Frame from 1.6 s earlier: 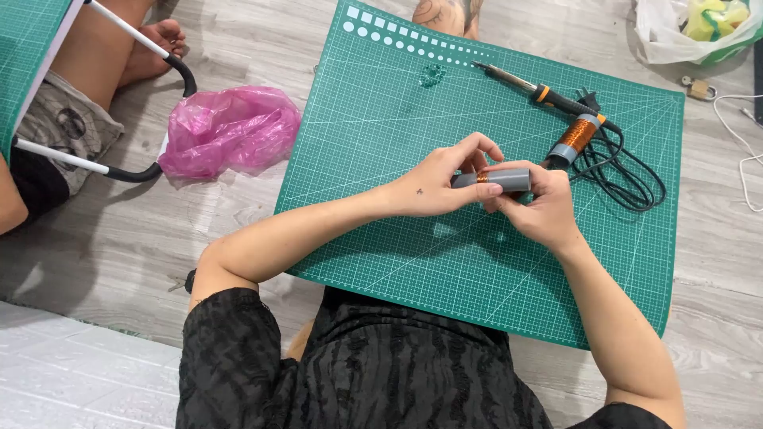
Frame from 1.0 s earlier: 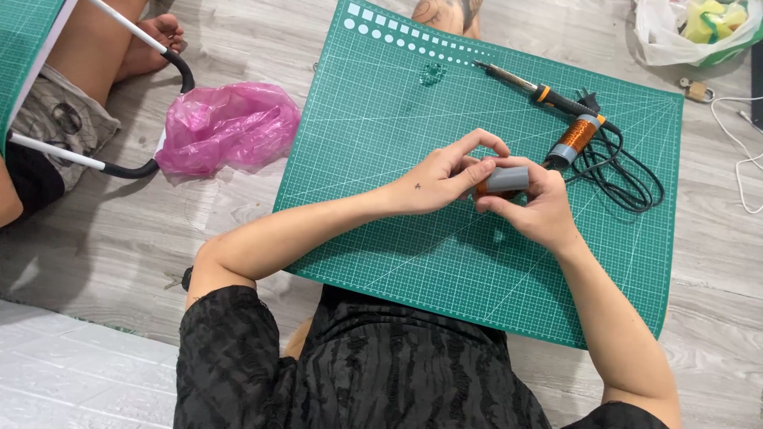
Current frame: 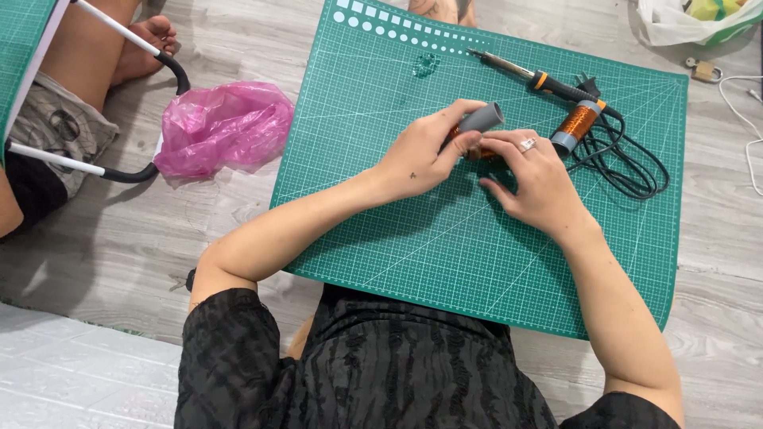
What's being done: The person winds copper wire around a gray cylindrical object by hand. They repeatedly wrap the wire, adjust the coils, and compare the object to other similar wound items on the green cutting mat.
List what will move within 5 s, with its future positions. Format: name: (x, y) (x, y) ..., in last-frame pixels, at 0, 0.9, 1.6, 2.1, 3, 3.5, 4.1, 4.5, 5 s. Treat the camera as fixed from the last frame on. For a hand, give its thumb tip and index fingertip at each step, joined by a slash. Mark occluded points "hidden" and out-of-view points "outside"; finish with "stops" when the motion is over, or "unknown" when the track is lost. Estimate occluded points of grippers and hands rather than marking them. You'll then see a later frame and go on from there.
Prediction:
gray tube with narrow copper winding: (472, 124) (369, 55) (421, 79) (457, 105) (451, 108) (384, 55) (353, 40) (375, 44) (444, 110)
brown motor armature with copper windings: (491, 151) (509, 141) (499, 151) (493, 156) (485, 163) (521, 142) (523, 140) (537, 130) (517, 141)
left hand: (477, 134)/(491, 109) (351, 40)/(370, 24) (422, 62)/(437, 52) (461, 102)/(475, 91) (456, 92)/(477, 89) (374, 40)/(393, 26) (341, 30)/(356, 14) (370, 33)/(384, 15) (443, 83)/(468, 85)
right hand: (482, 178)/(483, 142) (510, 156)/(519, 115) (498, 164)/(518, 117) (493, 167)/(512, 118) (483, 173)/(502, 123) (511, 158)/(552, 104) (513, 152)/(521, 122) (524, 145)/(551, 111) (509, 154)/(536, 115)

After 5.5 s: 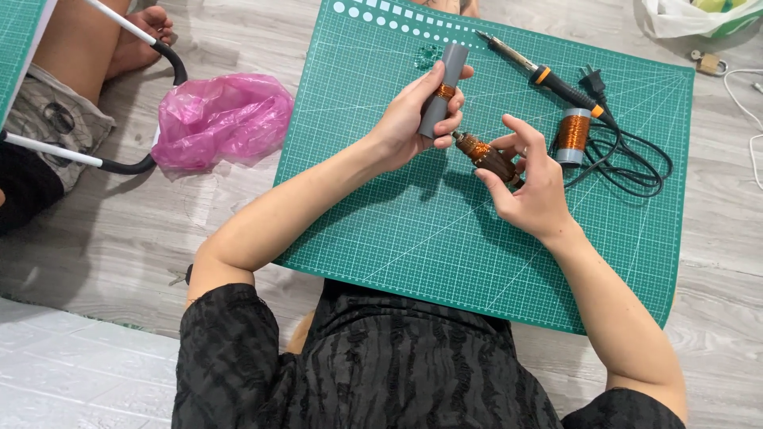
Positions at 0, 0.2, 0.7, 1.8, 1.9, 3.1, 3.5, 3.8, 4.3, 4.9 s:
gray tube with narrow copper winding: (444, 92) (420, 78) (369, 39) (489, 130) (492, 135) (496, 143) (495, 174) (492, 191) (490, 139) (493, 136)
brown motor armature with copper windings: (490, 160) (498, 155) (513, 142) (546, 139) stops
left hand: (439, 64)/(470, 71) (409, 53)/(440, 53) (351, 16)/(377, 3) (485, 131)/(512, 117) (490, 139)/(516, 122) (489, 146)/(506, 131) (494, 177)/(514, 163) (492, 201)/(508, 161) (491, 150)/(497, 125) (494, 145)/(504, 120)
right hand: (483, 172)/(509, 117) (492, 167)/(521, 111) (508, 156)/(525, 116) (496, 155)/(519, 131) (491, 155)/(511, 137) (508, 152)/(499, 147) (518, 146)/(511, 147) (525, 144)/(521, 148) (510, 160)/(493, 156) (526, 157)/(496, 155)

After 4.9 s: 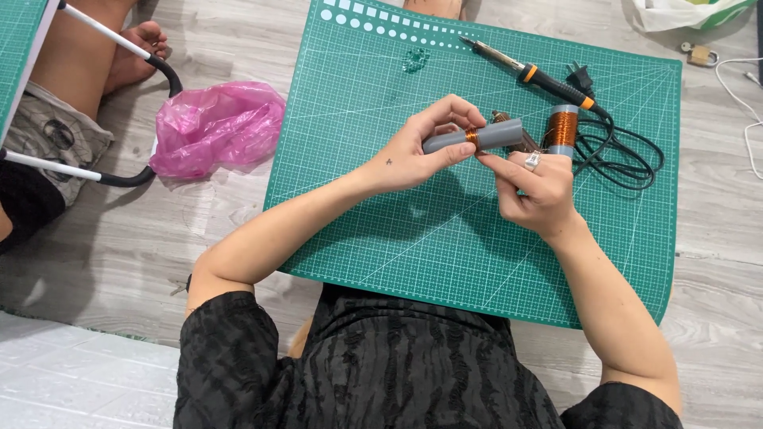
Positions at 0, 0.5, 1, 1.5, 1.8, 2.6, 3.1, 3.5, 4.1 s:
gray tube with narrow copper winding: (473, 137) (466, 137) (466, 137) (471, 157) (470, 186) (460, 134) (462, 144) (468, 181) (462, 176)
left hand: (475, 145)/(483, 121) (471, 146)/(470, 123) (472, 147)/(473, 121) (468, 168)/(475, 146) (463, 191)/(474, 181) (463, 146)/(466, 125) (466, 158)/(467, 134) (461, 187)/(472, 170) (449, 180)/(473, 163)
right hand: (508, 156)/(479, 155) (495, 157)/(472, 160) (500, 150)/(475, 148) (496, 154)/(483, 161) (492, 155)/(490, 160) (483, 163)/(471, 154) (483, 166)/(467, 169) (488, 165)/(479, 163) (479, 168)/(486, 175)

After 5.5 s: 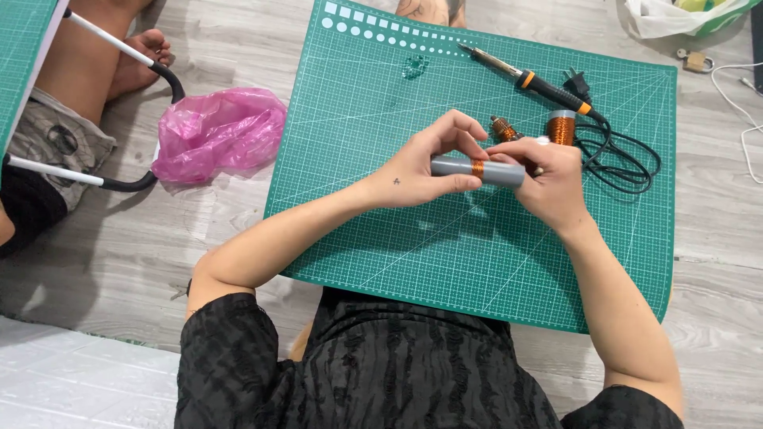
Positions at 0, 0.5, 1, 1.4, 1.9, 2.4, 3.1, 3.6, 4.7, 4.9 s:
gray tube with narrow copper winding: (478, 170) (469, 185) (468, 146) (475, 183) (465, 179) (459, 136) (445, 114) (463, 138) (463, 142) (473, 170)
left hand: (481, 182)/(484, 137) (463, 193)/(487, 139) (470, 155)/(472, 127) (476, 192)/(489, 148) (462, 188)/(486, 157) (463, 145)/(478, 139) (451, 117)/(462, 93) (467, 142)/(479, 120) (465, 146)/(470, 130) (475, 174)/(483, 153)
right hand: (494, 151)/(487, 151) (488, 164)/(493, 170) (484, 168)/(475, 173) (496, 155)/(496, 158) (487, 167)/(493, 171) (475, 181)/(467, 182) (479, 177)/(466, 175) (482, 172)/(467, 169) (476, 169)/(463, 169) (490, 169)/(477, 177)

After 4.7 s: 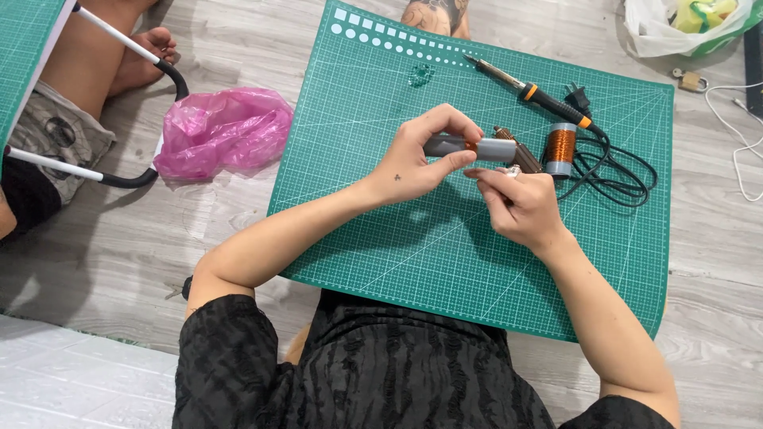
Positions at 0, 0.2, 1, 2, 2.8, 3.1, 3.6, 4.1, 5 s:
gray tube with narrow copper winding: (470, 148) (479, 175) (472, 168) (469, 156) (475, 193) (467, 208) (462, 168) (476, 167) (469, 190)
left hand: (472, 152)/(477, 137) (480, 179)/(489, 159) (468, 176)/(485, 162) (472, 161)/(474, 145) (472, 196)/(480, 183) (464, 210)/(474, 203) (460, 176)/(470, 160) (481, 175)/(495, 161) (461, 187)/(473, 182)
right hand: (481, 174)/(468, 174) (494, 175)/(481, 182) (486, 169)/(483, 171) (481, 176)/(475, 181) (474, 195)/(478, 197) (478, 183)/(486, 189) (476, 178)/(481, 181) (471, 187)/(467, 187) (474, 172)/(478, 176)

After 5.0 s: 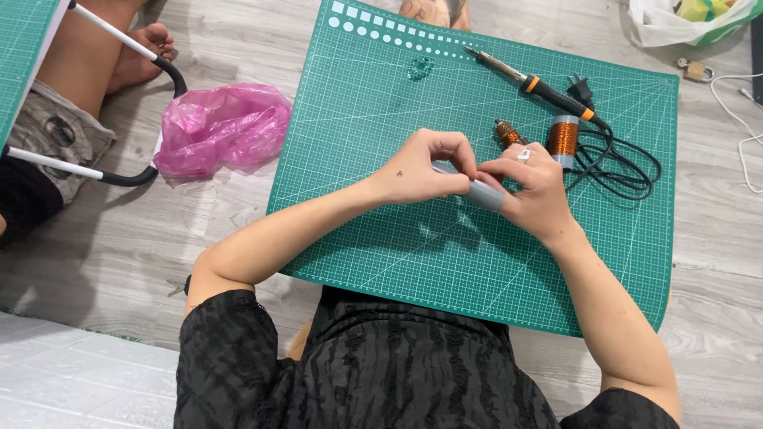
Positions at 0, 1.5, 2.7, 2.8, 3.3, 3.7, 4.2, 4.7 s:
gray tube with narrow copper winding: (469, 186) (475, 167) (483, 169) (489, 162) (493, 157) (487, 158) (492, 150) (496, 150)
left hand: (461, 183)/(472, 178) (478, 159)/(480, 144) (476, 142)/(483, 153) (485, 160)/(490, 149) (481, 157)/(481, 154) (479, 155)/(479, 160) (482, 153)/(492, 151) (479, 150)/(500, 159)
right hand: (473, 168)/(478, 172) (485, 171)/(491, 147) (484, 179)/(492, 157) (487, 173)/(497, 151) (490, 162)/(499, 144) (485, 165)/(492, 147) (482, 159)/(491, 146) (493, 161)/(495, 156)

